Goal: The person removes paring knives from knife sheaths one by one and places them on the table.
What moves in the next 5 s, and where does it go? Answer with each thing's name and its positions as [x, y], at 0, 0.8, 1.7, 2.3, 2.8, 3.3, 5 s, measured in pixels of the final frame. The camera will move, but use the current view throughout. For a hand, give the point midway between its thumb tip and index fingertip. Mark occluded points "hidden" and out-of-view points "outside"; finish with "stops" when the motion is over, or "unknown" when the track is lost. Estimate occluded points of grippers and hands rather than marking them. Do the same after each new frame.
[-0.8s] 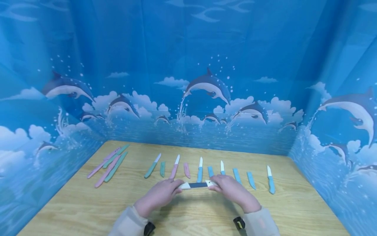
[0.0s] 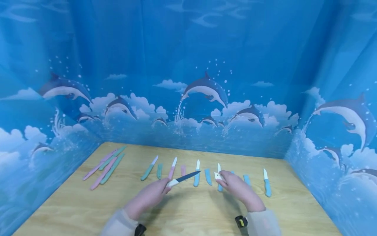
white-handled knife with dark blade: [176, 182] [152, 190] [151, 193] [149, 195] stops
white knife sheath: [220, 178] [192, 204] [167, 204] stops
left hand: [172, 186] [151, 197] unknown
right hand: [217, 177] [185, 190] [167, 193] [165, 198] stops

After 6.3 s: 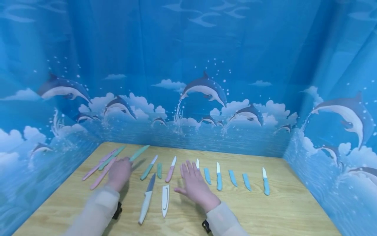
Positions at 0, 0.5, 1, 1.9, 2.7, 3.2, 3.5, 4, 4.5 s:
mint green paring knife: [128, 161] [161, 170] [176, 180] [184, 187] stops
mint green knife sheath: [140, 152] [175, 166] [187, 179] [194, 186] stops
left hand: [129, 164] [160, 172] [178, 182] [184, 188] stops
right hand: [178, 177] [187, 179] [189, 179] [191, 188] [193, 189] stops

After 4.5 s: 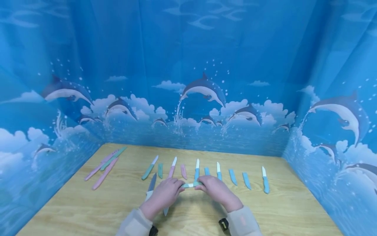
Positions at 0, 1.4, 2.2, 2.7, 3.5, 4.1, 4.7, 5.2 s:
mint green paring knife: [186, 186] [185, 186] [185, 186] [185, 185] [184, 185] [183, 184] [180, 183] [180, 199]
mint green knife sheath: [197, 184] [199, 184] [200, 184] [200, 184] [201, 183] [205, 181] [210, 175] [201, 192]
left hand: [184, 188] [183, 189] [183, 189] [183, 188] [182, 189] [181, 187] [179, 188] [181, 198]
right hand: [195, 188] [196, 187] [197, 188] [197, 187] [199, 187] [202, 185] [209, 178] [202, 194]

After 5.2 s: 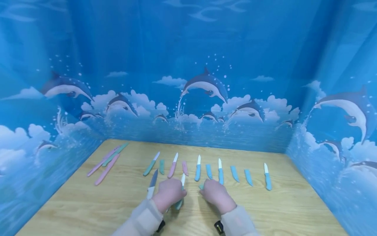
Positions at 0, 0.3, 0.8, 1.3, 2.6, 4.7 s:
mint green paring knife: [181, 195] [180, 201] [177, 203] hidden [175, 203] [175, 203]
mint green knife sheath: [202, 188] [197, 197] [196, 200] stops
right hand: [203, 190] [197, 197] [196, 200] [196, 201] [195, 202] [196, 177]

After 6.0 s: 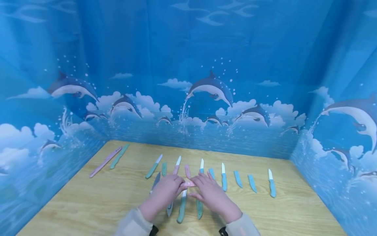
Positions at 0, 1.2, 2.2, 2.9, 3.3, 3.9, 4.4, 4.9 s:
pink paring knife: [183, 186] [201, 197] stops
pink knife sheath: [191, 184] [209, 196] [210, 195] stops
left hand: [185, 186] [203, 198] stops
right hand: [189, 188] [206, 198] [206, 199] stops

